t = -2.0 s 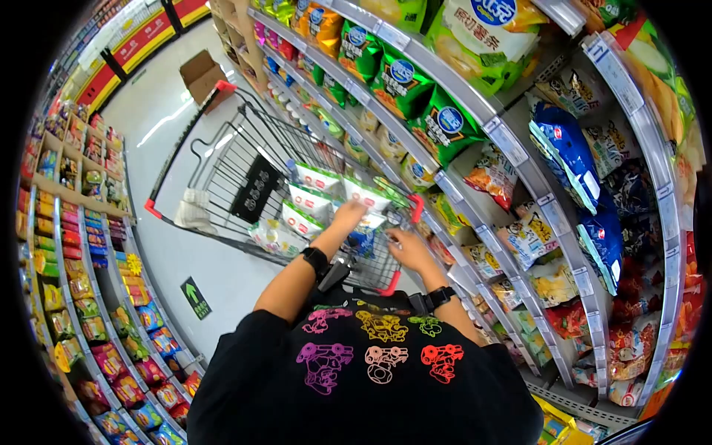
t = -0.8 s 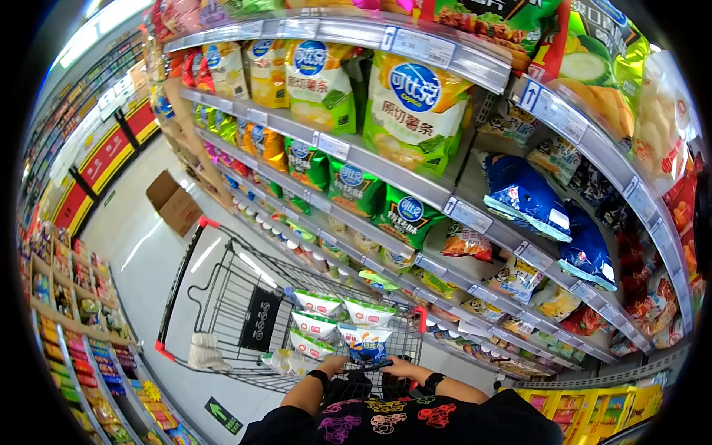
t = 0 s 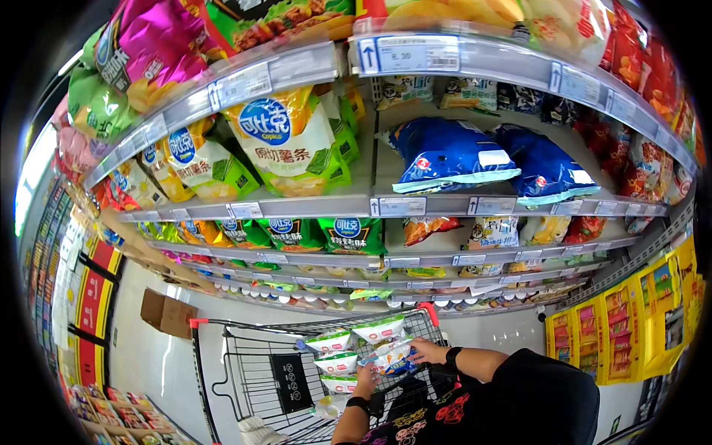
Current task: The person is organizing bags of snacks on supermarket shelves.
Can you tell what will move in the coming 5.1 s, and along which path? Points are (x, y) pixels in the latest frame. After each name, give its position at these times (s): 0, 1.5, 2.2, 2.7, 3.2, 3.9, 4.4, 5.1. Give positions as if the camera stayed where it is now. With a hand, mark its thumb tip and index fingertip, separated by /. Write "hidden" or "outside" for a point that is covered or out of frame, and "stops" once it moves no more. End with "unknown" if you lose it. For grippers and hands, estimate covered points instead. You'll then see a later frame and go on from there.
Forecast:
blue and white snack bag: (393, 358) (395, 379) (394, 378) (393, 379) (394, 381) (395, 381) (393, 375) (589, 371)
left hand: (373, 362)/(371, 363) (369, 380)/(374, 382) (367, 381)/(372, 384) (367, 381)/(372, 381) (369, 382)/(370, 382) (361, 378)/(367, 379) (343, 376)/(354, 362) (519, 401)/(523, 389)
right hand: (407, 344)/(408, 344) (417, 372)/(422, 374) (416, 375)/(422, 375) (418, 380)/(422, 377) (423, 383)/(425, 379) (417, 378)/(421, 376) (440, 362)/(444, 363) (641, 332)/(642, 335)

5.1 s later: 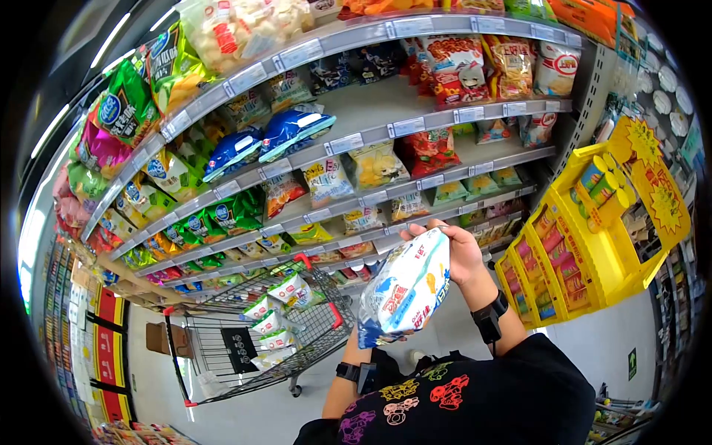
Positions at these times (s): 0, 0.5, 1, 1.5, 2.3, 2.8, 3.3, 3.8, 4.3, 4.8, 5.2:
blue and white snack bag: (405, 287) (440, 281) (438, 229) (440, 235) (424, 242) (417, 236) (386, 228) (390, 162) (373, 126) (375, 105) (369, 93)
left hand: (369, 329)/(379, 320) (390, 300)/(410, 291) (408, 288)/(380, 255) (416, 285)/(387, 260) (411, 276)/(371, 257) (409, 273)/(362, 251) (390, 270)/(334, 249) (365, 209)/(347, 184) (339, 154)/(343, 146) (346, 132)/(350, 129) (346, 127)/(352, 122)
right hand: (444, 228)/(440, 230) (489, 215)/(470, 220) (487, 272)/(471, 219) (466, 251)/(464, 222) (459, 227)/(436, 224) (452, 222)/(430, 220) (418, 211)/(398, 212) (425, 153)/(411, 154) (417, 117)/(401, 120) (410, 101)/(401, 100) (408, 97)/(407, 80)

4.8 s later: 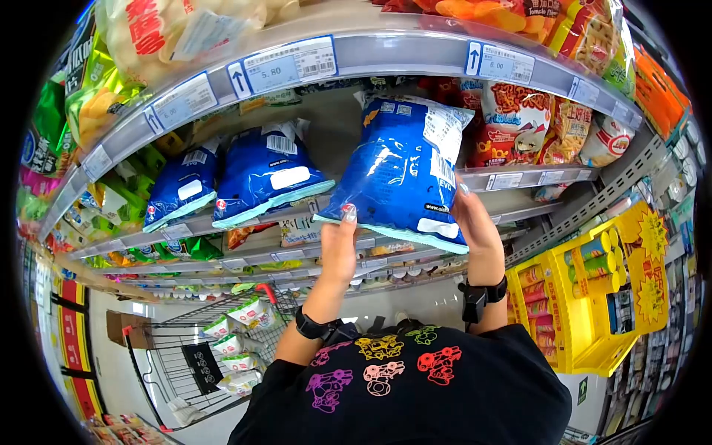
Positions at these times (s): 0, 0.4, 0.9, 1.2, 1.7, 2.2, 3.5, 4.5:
blue and white snack bag: (400, 169) (396, 147) stops
left hand: (349, 212)/(353, 195) (349, 196)/(357, 181) (347, 190)/(356, 176) (343, 188)/(356, 174) (350, 192)/(357, 175) (349, 193)/(355, 177) (346, 190)/(365, 179) (346, 188)/(367, 179)
right hand: (461, 188)/(439, 164) (463, 186)/(457, 138) (433, 213)/(432, 153) (429, 203)/(432, 153) (430, 201)/(434, 148) (433, 202)/(435, 151) (433, 199)/(437, 152) (440, 196)/(440, 149)

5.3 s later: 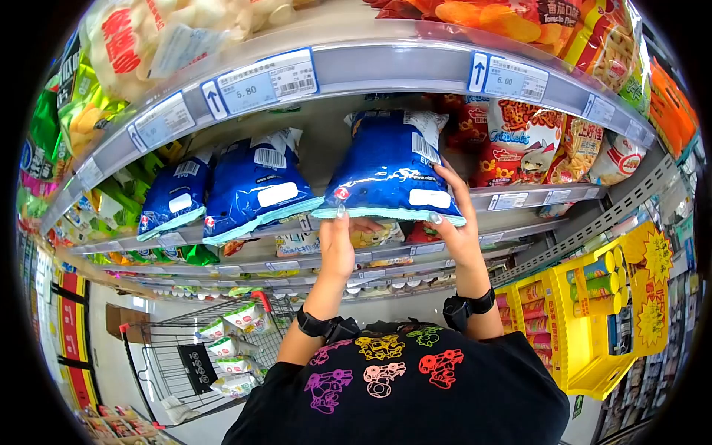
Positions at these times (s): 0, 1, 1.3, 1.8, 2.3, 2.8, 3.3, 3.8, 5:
blue and white snack bag: (389, 168) (382, 167) (382, 167) (392, 164) (394, 164) (417, 168) (362, 277) (220, 405) (178, 327)
left hand: (339, 207)/(364, 203) (343, 209)/(362, 204) (344, 211)/(360, 202) (336, 212)/(350, 202) (343, 218)/(340, 200) (361, 236)/(353, 214) (314, 357)/(291, 316) (219, 441)/(203, 417) (199, 398)/(186, 380)
right hand: (434, 217)/(440, 169) (433, 212)/(433, 167) (433, 212)/(433, 169) (433, 216)/(433, 167) (438, 216)/(439, 169) (471, 225)/(465, 182) (444, 350)/(434, 284) outside/(269, 415) (221, 339)/(188, 319)

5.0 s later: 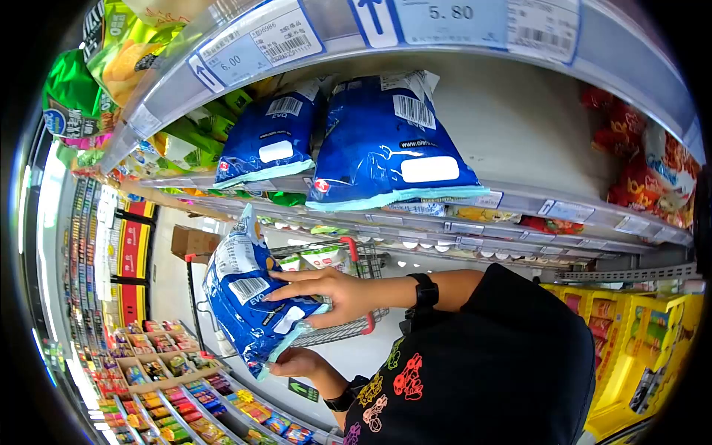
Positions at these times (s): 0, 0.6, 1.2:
blue and white snack bag: (256, 291) (263, 289) (278, 286)
left hand: (264, 361)/(253, 338) (270, 346)/(263, 327) (262, 312)/(271, 304)
right hand: (311, 320)/(274, 299) (305, 310)/(271, 287) (286, 301)/(272, 281)

